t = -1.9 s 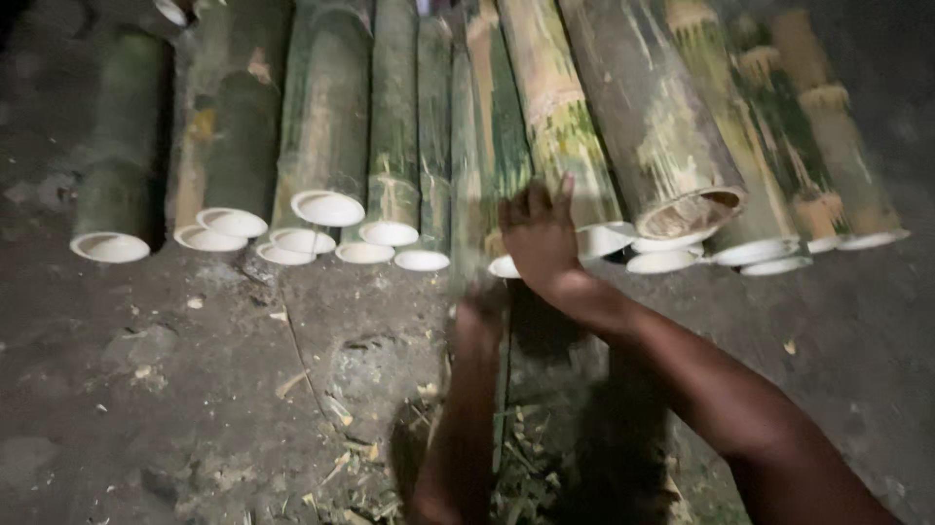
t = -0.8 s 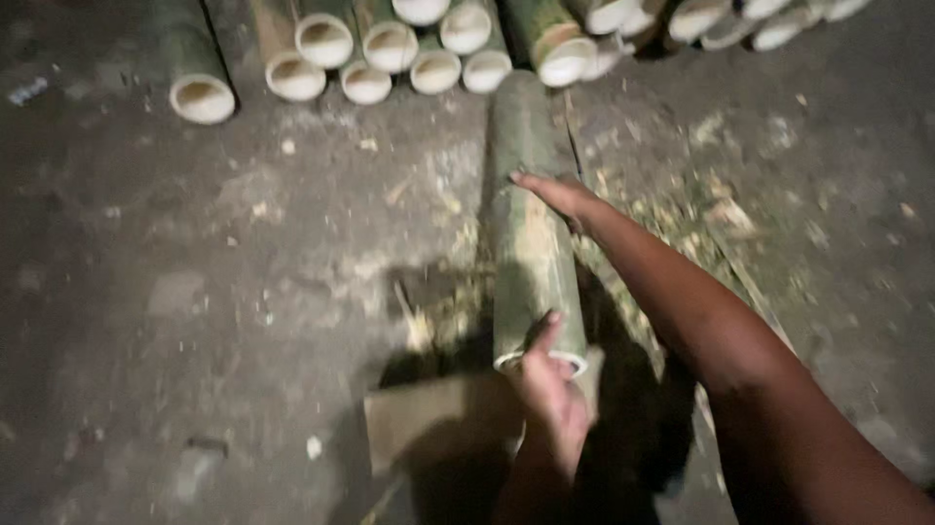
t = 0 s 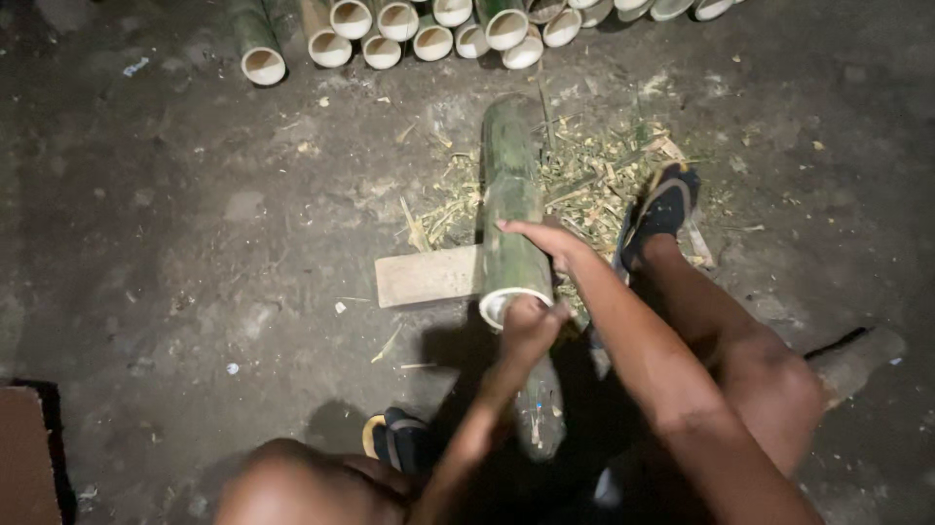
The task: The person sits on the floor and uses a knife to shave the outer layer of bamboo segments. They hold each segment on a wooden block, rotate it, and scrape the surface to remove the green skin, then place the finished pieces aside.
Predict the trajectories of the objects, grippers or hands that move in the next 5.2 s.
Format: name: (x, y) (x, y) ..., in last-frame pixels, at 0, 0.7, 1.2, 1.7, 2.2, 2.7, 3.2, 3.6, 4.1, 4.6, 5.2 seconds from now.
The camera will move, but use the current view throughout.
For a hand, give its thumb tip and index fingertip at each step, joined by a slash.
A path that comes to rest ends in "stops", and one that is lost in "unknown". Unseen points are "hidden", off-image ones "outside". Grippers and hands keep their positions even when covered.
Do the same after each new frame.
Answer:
green bamboo segment: (513, 209) (534, 251) (520, 257) (447, 115) (379, 101) (378, 144) (363, 215) (384, 207) (385, 208) (374, 227) (387, 221)
long knife with dark blue handle: hidden (610, 268) (610, 278) (584, 209) (489, 215) (489, 218) (487, 235) (416, 234) (456, 242) (498, 249) (503, 249)
left hand: (571, 307)/(556, 305) (532, 227)/(508, 233) (517, 207)/(511, 216) (461, 81)/(400, 66) (385, 22)/(275, 11) (393, 139)/(293, 80) (338, 213)/(263, 148) (343, 221)/(263, 153) (333, 215)/(262, 150) (296, 214)/(226, 170) (330, 201)/(258, 158)
right hand: (501, 228)/(499, 236) (572, 297)/(545, 311) (571, 318)/(607, 322) (565, 266)/(575, 247) (511, 279)/(520, 257) (512, 295)/(525, 266) (509, 297)/(516, 265) (463, 289)/(463, 268) (467, 279)/(472, 260) (499, 286)/(508, 273) (519, 299)/(519, 293)

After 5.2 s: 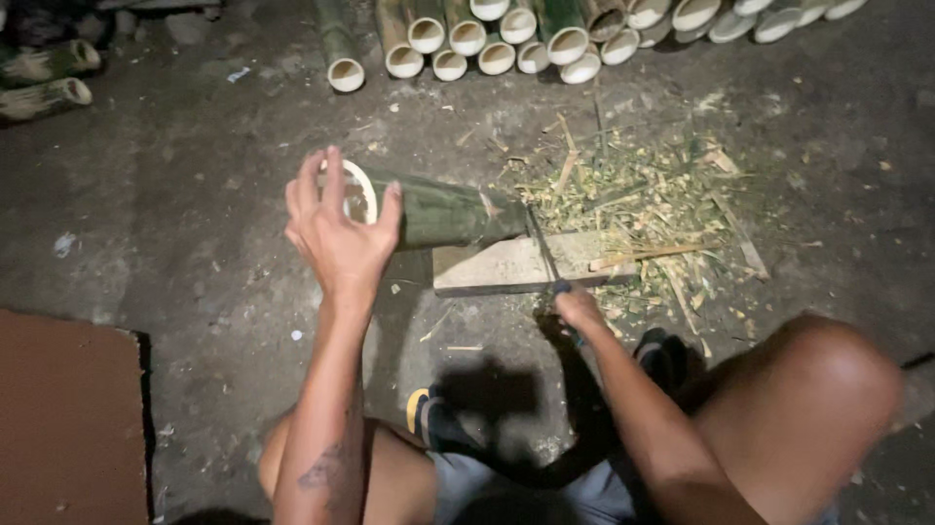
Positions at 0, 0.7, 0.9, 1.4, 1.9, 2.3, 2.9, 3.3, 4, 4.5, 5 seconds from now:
green bamboo segment: (431, 210) (421, 187) (424, 190) (415, 210) (428, 208) (433, 199) (431, 200) (421, 195) (421, 198) (424, 191) (415, 194)
long knife with dark blue handle: (544, 251) (480, 210) (483, 231) (485, 212) (488, 215) (479, 223) (477, 242) (492, 214) (524, 240) (513, 237) (462, 235)
left hand: (384, 191)/(331, 153) (357, 164)/(333, 129) (359, 170)/(336, 133) (341, 186)/(318, 155) (365, 176)/(338, 143) (364, 166)/(337, 137) (359, 168)/(333, 139) (345, 166)/(316, 140) (342, 167)/(315, 142) (352, 153)/(325, 125) (345, 158)/(315, 133)
right hand: (557, 299)/(558, 294) (490, 268)/(495, 248) (489, 264)/(493, 243) (493, 277)/(506, 259) (515, 263)/(527, 239) (503, 284)/(505, 257) (496, 279)/(498, 255) (500, 278)/(505, 259) (529, 282)/(537, 265) (522, 281)/(526, 261) (503, 286)/(504, 268)

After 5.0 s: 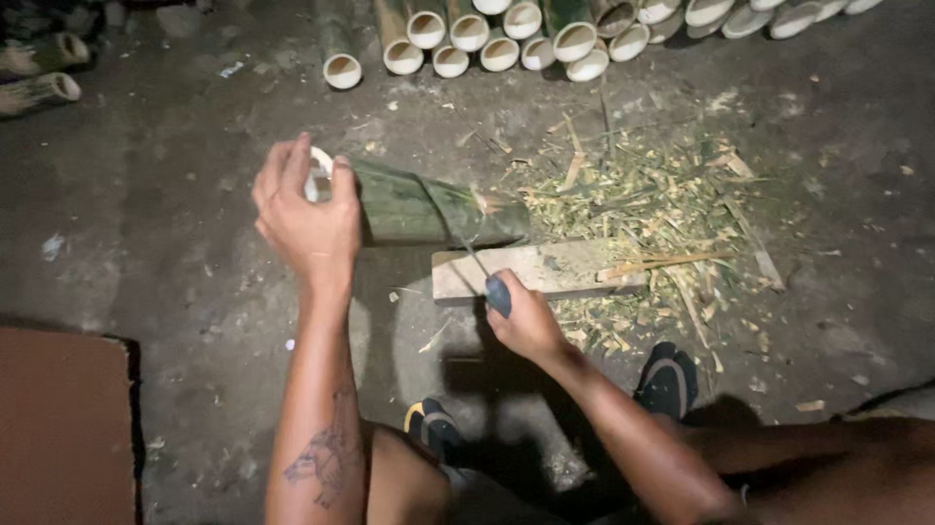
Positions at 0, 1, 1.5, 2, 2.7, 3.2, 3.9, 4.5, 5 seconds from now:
green bamboo segment: (413, 206) (407, 215) (425, 201) (452, 207) (449, 204) (443, 217) (436, 211) stops
long knife with dark blue handle: (463, 244) (530, 244) (549, 250) (533, 248) (520, 212) (543, 243) (497, 267) (520, 251) (472, 249)
left hand: (339, 168)/(308, 141) (327, 167)/(288, 145) (380, 183)/(324, 130) (406, 217)/(378, 144) (391, 204)/(368, 148) (381, 198)/(359, 149) (369, 196)/(347, 151) (360, 187)/(338, 146) (359, 188)/(333, 155)
right hand: (505, 297)/(506, 278) (529, 293)/(545, 283) (551, 313)/(563, 299) (518, 303)/(541, 270) (520, 279)/(534, 263) (546, 297)/(553, 275) (514, 305)/(517, 280) (522, 291)/(532, 277) (511, 312)/(512, 287)

